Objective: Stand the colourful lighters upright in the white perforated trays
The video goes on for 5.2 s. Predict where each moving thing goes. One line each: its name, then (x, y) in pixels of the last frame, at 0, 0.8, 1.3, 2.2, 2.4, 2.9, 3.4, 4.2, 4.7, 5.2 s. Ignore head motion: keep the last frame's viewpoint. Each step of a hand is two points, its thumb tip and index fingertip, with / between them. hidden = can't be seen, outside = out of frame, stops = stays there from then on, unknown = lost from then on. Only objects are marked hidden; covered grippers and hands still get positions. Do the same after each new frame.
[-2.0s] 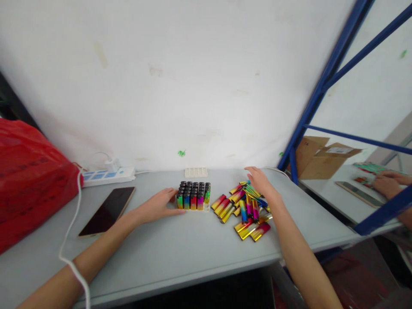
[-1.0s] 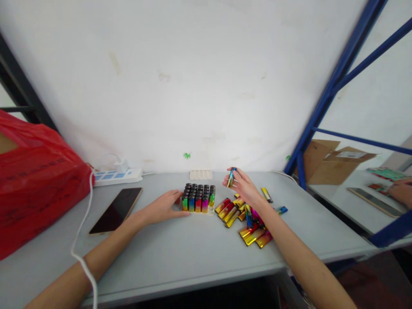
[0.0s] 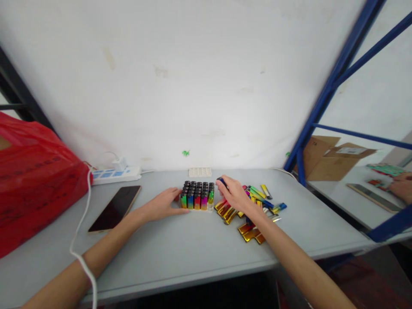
white perforated tray full of lighters: (197, 199) (197, 199) (197, 199) (197, 199) (197, 199) (197, 199) (197, 199) (198, 199) (199, 199) (199, 190)
white perforated tray: (200, 173) (200, 173) (200, 173) (200, 173) (200, 173) (200, 173) (200, 173) (200, 173) (199, 172) (233, 166)
blue and gold lighter: (223, 185) (212, 199) (211, 200) (211, 200) (211, 200) (211, 200) (211, 200) hidden hidden hidden
red and gold lighter: hidden hidden hidden (229, 184) (228, 184) (230, 186) (221, 190) (212, 202) (211, 202) (211, 191)
left hand: (189, 211)/(183, 202) (190, 211)/(185, 200) (190, 211)/(183, 201) (190, 211)/(184, 200) (190, 211)/(184, 201) (190, 211)/(184, 200) (190, 211)/(184, 201) (190, 211)/(185, 201) (191, 212)/(183, 202) (194, 200)/(185, 194)
right hand: (216, 182)/(219, 190) (208, 203)/(220, 206) (241, 190)/(236, 190) (227, 174)/(227, 183) (224, 174)/(223, 184) (225, 175)/(230, 190) (217, 186)/(220, 190) (208, 211)/(223, 210) (209, 178)/(206, 177) (243, 173)/(241, 173)

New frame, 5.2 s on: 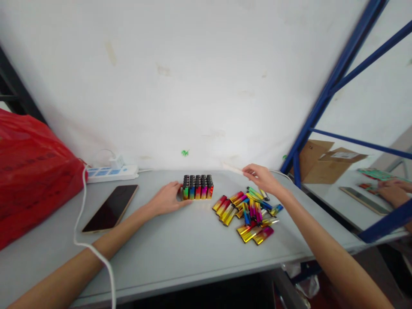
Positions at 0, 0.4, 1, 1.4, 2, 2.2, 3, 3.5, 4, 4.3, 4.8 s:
white perforated tray full of lighters: (198, 191) (209, 175) stops
white perforated tray: (233, 167) (204, 194) (206, 195) (199, 198) (208, 200) stops
red and gold lighter: (210, 191) (219, 177) (220, 177) (220, 177) (220, 177) hidden hidden hidden hidden hidden hidden
red and gold lighter: (220, 203) (220, 203) (220, 203) (220, 203) (231, 180) (229, 177) (215, 179) (202, 190) (192, 190) stops
left hand: (193, 200)/(184, 194) (202, 185)/(196, 179) (200, 206)/(195, 193) (188, 209)/(187, 193) (198, 211)/(197, 195) (200, 211)/(198, 195) (200, 212)/(195, 197) (198, 212)/(195, 196) (198, 213)/(193, 200) stops
right hand: (243, 174)/(240, 174) (216, 195)/(214, 198) (223, 202)/(219, 199) (222, 202)/(220, 200) (230, 178)/(227, 174) (229, 175)/(226, 173) (210, 175)/(216, 185) (197, 186)/(205, 193) (195, 194)/(197, 193) (211, 184)/(209, 183) (254, 190)/(254, 188)

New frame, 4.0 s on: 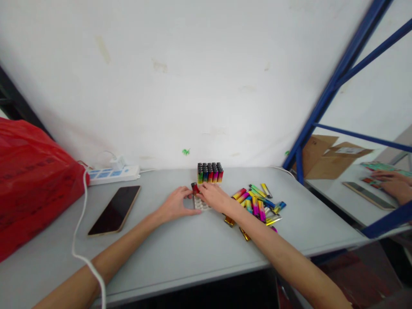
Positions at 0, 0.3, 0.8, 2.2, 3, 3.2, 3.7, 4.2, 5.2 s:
green and gold lighter: (257, 190) (257, 190) (258, 190) (217, 168) (206, 191) (205, 189) (198, 191) stops
silver and gold lighter: (267, 191) (267, 191) (267, 191) (267, 191) (267, 191) (267, 191) (267, 191) (267, 186) (210, 178)
right hand: (198, 194)/(200, 192) (213, 184)/(212, 182) (257, 188)/(257, 186) (209, 164)/(217, 176) (200, 186)/(209, 192) (199, 190)/(204, 194) (193, 195)/(202, 192) (261, 187)/(264, 184) (213, 170)/(212, 173)

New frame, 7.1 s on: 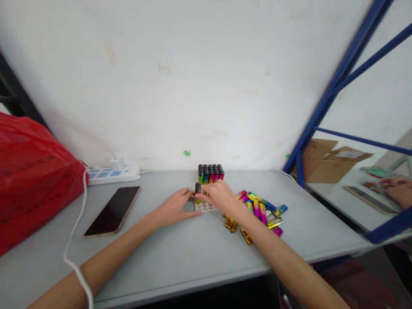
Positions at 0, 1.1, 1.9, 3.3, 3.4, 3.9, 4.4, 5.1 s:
pink and gold lighter: (275, 231) (274, 234) (268, 177) (211, 196) (207, 194) (199, 201) stops
right hand: (194, 197)/(204, 198) (282, 237)/(274, 228) (273, 166)/(267, 171) (203, 189)/(208, 193) (203, 189)/(206, 192) (197, 198)/(201, 198) (208, 191)/(214, 195) (262, 196)/(262, 196)

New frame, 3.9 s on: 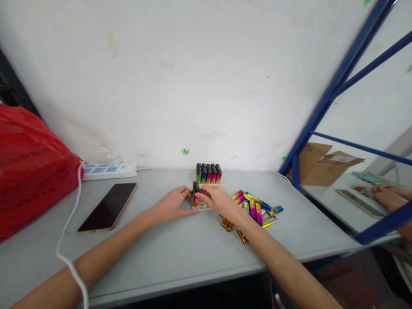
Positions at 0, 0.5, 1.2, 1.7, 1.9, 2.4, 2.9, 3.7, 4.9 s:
blue and gold lighter: hidden hidden (260, 193) (235, 169) (221, 178) (219, 185) (210, 192) (195, 196) (193, 201)
right hand: (195, 196)/(198, 197) (205, 189)/(211, 194) (259, 196)/(258, 197) (232, 158)/(231, 169) (219, 167)/(217, 177) (211, 182)/(217, 191) (205, 187)/(212, 194) (209, 187)/(212, 192) (230, 171)/(227, 177)

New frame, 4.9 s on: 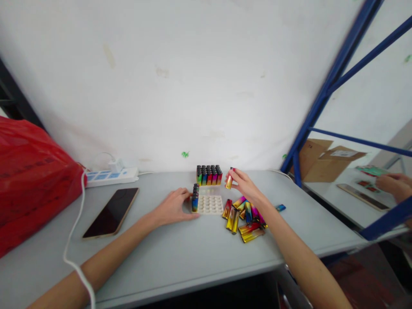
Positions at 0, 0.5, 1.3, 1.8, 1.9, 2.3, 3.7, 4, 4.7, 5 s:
red and gold lighter: (230, 179) (223, 182) (210, 196) (205, 191) stops
green and gold lighter: hidden hidden hidden hidden hidden hidden (233, 177) (228, 179) (215, 185) (207, 192)
right hand: (229, 171)/(227, 178) (216, 178)/(221, 188) (206, 188)/(213, 196) (202, 192)/(205, 194) (202, 192)/(204, 194) (202, 194)/(205, 193) (232, 171)/(232, 170) unknown

